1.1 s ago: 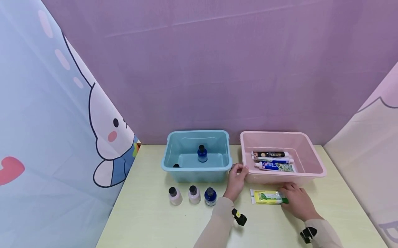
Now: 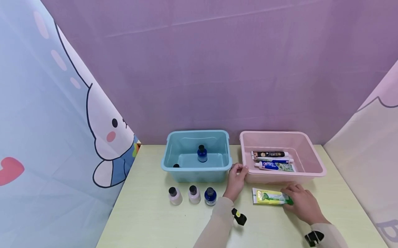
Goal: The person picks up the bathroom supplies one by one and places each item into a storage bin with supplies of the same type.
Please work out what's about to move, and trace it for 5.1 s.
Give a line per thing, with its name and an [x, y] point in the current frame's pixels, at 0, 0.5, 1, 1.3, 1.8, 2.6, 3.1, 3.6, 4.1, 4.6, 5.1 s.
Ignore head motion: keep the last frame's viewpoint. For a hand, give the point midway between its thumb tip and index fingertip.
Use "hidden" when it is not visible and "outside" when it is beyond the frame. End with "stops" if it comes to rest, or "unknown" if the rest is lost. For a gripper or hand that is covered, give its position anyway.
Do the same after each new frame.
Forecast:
yellow and green toothpaste tube: [274, 198] [276, 195] [278, 192] [278, 191] [279, 188] [282, 174] [281, 165] [277, 157] [274, 154] stops
right hand: [281, 200] [284, 197] [286, 194] [286, 192] [287, 188] [290, 175] [289, 164] [286, 157] [282, 155] stops

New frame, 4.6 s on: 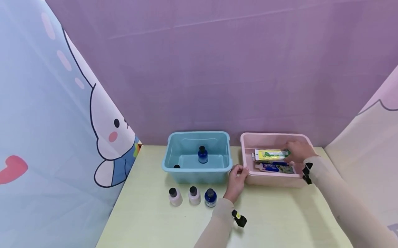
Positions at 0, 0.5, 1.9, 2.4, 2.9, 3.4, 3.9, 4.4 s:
left hand: [247, 169] [247, 169] [247, 168] [247, 169] [246, 177] [240, 197] [213, 193] [184, 185]
right hand: [282, 158] [284, 157] [276, 152] [271, 160] [262, 168] [249, 170] [237, 167] [230, 161]

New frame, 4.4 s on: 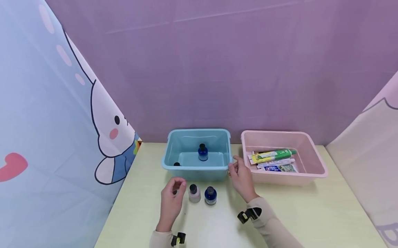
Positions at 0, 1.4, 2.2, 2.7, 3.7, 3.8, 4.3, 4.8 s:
pale pink bottle with black cap: [176, 192] [175, 194] [175, 194] [175, 194] [174, 186] [174, 185] [172, 183] [171, 180]
left hand: [184, 183] [173, 190] [173, 190] [172, 189] [170, 180] [170, 180] [168, 178] [167, 175]

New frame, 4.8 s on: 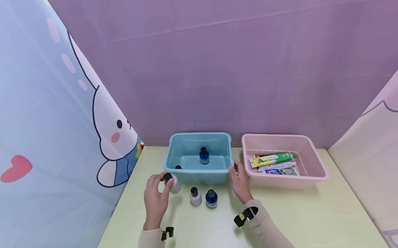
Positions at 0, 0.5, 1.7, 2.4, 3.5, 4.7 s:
pale pink bottle with black cap: [172, 183] [172, 180] [177, 168] [178, 161] [183, 155] [183, 151]
left hand: [169, 177] [169, 175] [174, 162] [176, 155] [182, 149] [181, 145]

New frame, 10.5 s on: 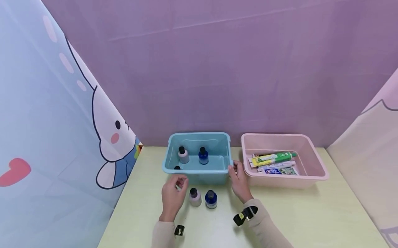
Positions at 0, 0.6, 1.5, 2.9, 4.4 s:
pale pink bottle with black cap: [195, 197] [194, 197] [195, 197] [193, 195] [188, 182]
left hand: [186, 180] [195, 190] [195, 192] [191, 189] [187, 176]

